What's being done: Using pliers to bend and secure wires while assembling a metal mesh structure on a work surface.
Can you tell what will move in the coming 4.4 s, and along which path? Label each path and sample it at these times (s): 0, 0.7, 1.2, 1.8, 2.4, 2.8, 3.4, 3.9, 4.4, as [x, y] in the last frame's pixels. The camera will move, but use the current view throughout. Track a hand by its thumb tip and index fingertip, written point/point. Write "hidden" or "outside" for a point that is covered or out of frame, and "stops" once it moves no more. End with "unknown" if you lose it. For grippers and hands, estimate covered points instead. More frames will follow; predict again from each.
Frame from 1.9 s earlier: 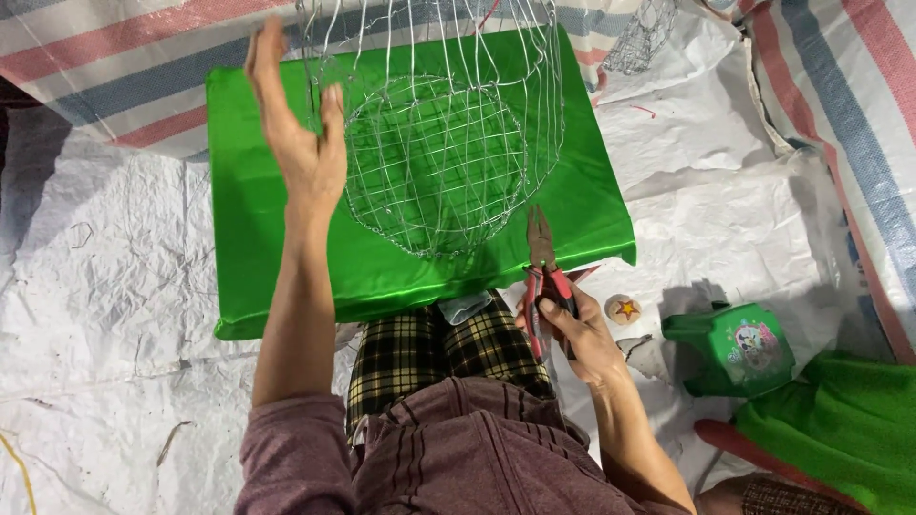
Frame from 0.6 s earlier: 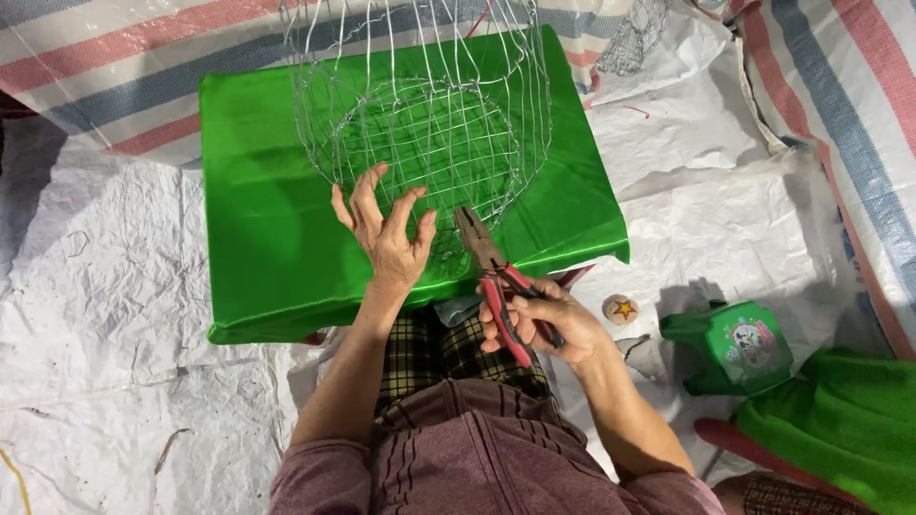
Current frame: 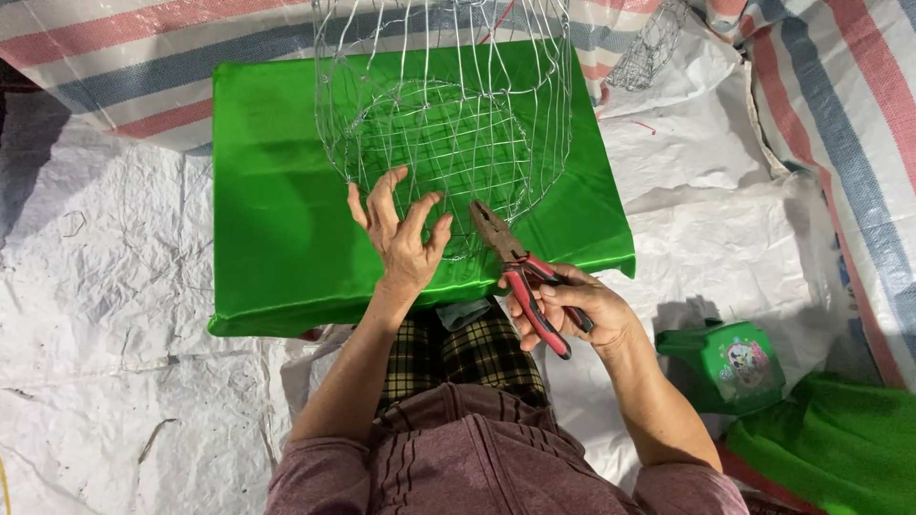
red and black handled pliers: [518, 265] [516, 252] [516, 251] [523, 235] [524, 228] [521, 225] [532, 250] [580, 241] [544, 265]
left hand: [453, 215]/[438, 198] [452, 212]/[428, 226] [456, 208]/[428, 231] [456, 204]/[427, 229] stops
right hand: [546, 287]/[516, 272] [546, 273]/[522, 255] [540, 274]/[521, 254] [554, 258]/[520, 239] [548, 247]/[523, 231] [544, 249]/[522, 230] [549, 277]/[530, 255] [569, 266]/[566, 255] [558, 289]/[536, 272]

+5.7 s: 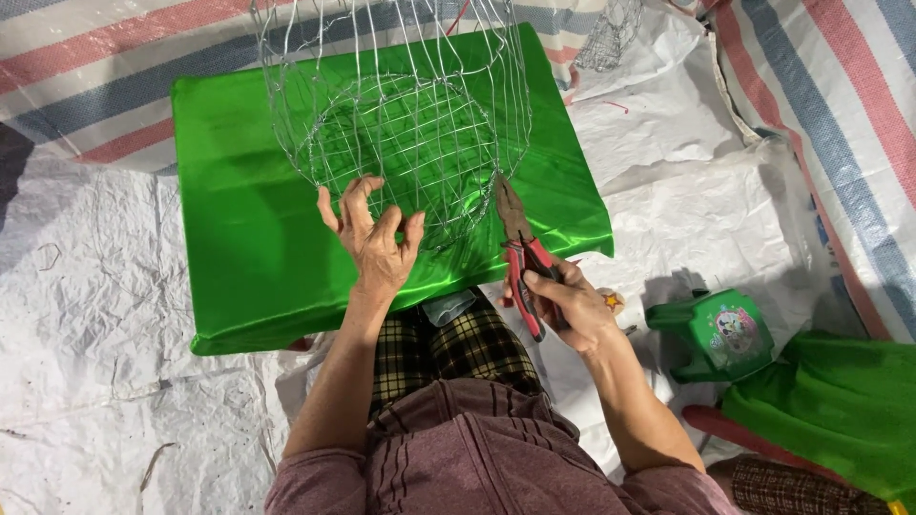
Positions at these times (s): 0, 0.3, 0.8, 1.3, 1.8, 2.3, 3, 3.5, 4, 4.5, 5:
red and black handled pliers: [521, 243] [524, 253] [527, 245] [527, 239] [528, 233] [533, 232] [548, 234] [608, 74] [540, 36] [533, 82] [496, 159]
silver wire mesh basket: [398, 112] [396, 110] [399, 109] [398, 111] [398, 112] [398, 112] [401, 110] [396, 103] [388, 101] [385, 101] [430, 118]
left hand: [427, 212]/[397, 230] [426, 210]/[398, 228] [428, 211]/[398, 229] [430, 211]/[399, 230] [430, 213]/[398, 230] [432, 211]/[398, 233] [430, 208]/[400, 227] [387, 186]/[361, 178] [381, 105]/[361, 119] [313, 56]/[297, 84] [324, 51]/[315, 67]
right hand: [523, 270]/[513, 261] [516, 277]/[521, 271] [544, 274]/[538, 267] [536, 266]/[532, 257] [536, 261]/[534, 251] [534, 262]/[538, 253] [556, 259]/[551, 246] [600, 105]/[604, 91] [531, 70]/[537, 61] [522, 136]/[525, 111] [488, 207]/[499, 194]

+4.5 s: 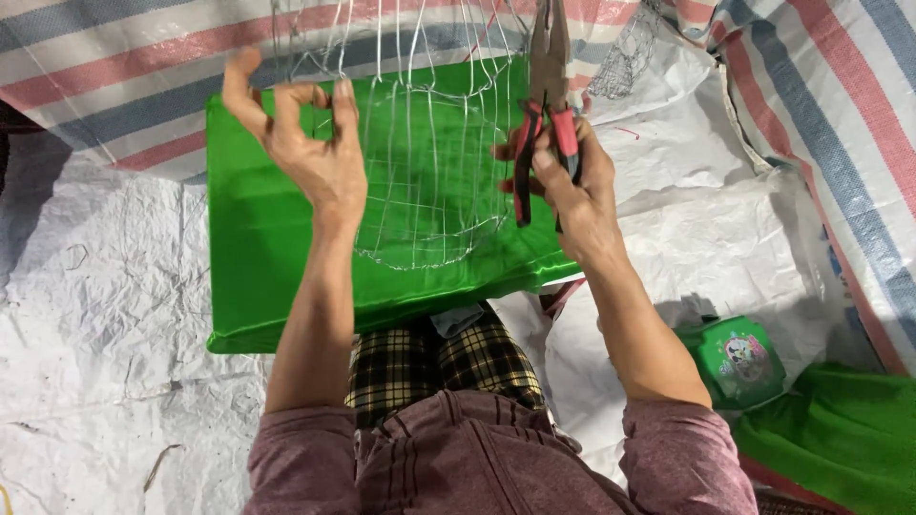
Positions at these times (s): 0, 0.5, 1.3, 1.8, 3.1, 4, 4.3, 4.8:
red and black handled pliers: [547, 107] [510, 176] [547, 259] [544, 251] [531, 252] [527, 246] [529, 245] [534, 241]
silver wire mesh basket: [408, 122] [449, 138] stops
left hand: [345, 80]/[329, 105] [354, 76]/[345, 90] [396, 216]/[383, 204] [445, 241]/[436, 234] stops
right hand: [536, 156]/[538, 133] [502, 221]/[513, 209] [562, 294]/[566, 277] [559, 280]/[563, 267] [553, 281]/[551, 260] [550, 265]/[547, 233] [552, 268]/[554, 235] [573, 253]/[558, 237]

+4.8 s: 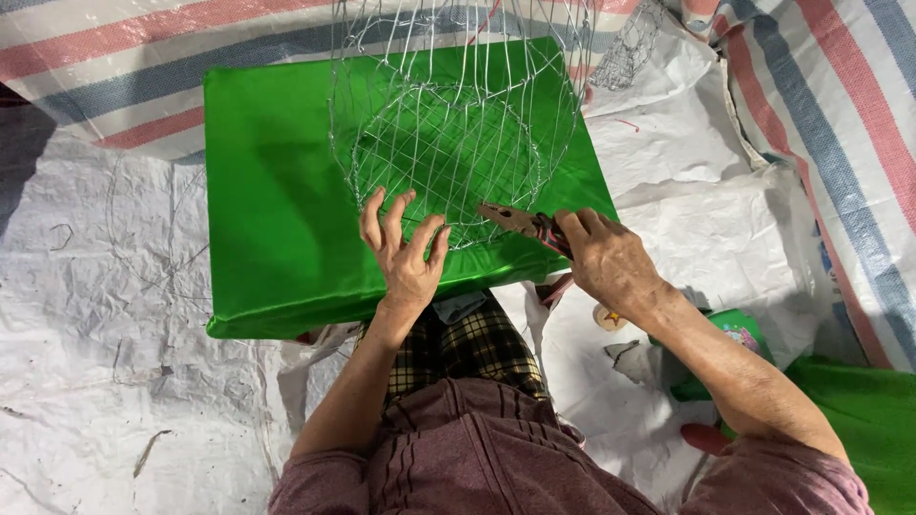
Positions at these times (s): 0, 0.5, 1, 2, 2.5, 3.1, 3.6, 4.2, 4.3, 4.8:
red and black handled pliers: [538, 226] [537, 226] [542, 226] [546, 197] [573, 207] [574, 145] [582, 127] [583, 126] [583, 134] [601, 218]
right hand: [577, 239]/[562, 222] [584, 231]/[563, 218] [571, 252]/[556, 210] [590, 213]/[574, 184] [582, 240]/[583, 230] [607, 176]/[604, 140] [614, 145]/[622, 118] [624, 139]/[624, 110] [621, 163]/[618, 116] [580, 245]/[576, 256]

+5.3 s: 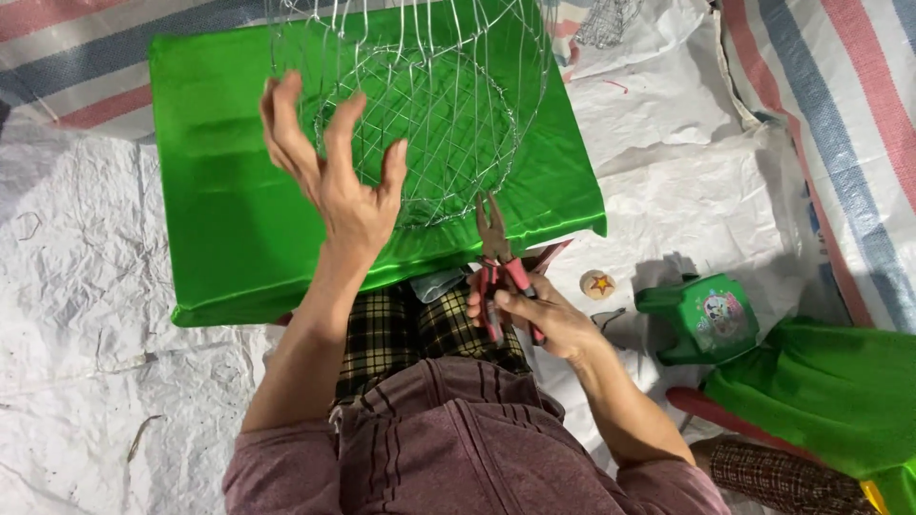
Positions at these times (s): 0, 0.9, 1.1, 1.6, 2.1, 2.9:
red and black handled pliers: [498, 260] [488, 250] [505, 237] [453, 269] [456, 258] [444, 283]
left hand: [402, 133]/[369, 100] [413, 97]/[397, 98] [413, 97]/[397, 101] [418, 97]/[399, 105] [420, 98]/[399, 113] [380, 166]/[362, 136]
right hand: [495, 301]/[474, 283] [480, 286]/[468, 273] [490, 270]/[481, 259] [452, 303]/[446, 301] [444, 295]/[437, 287] [435, 306]/[431, 318]

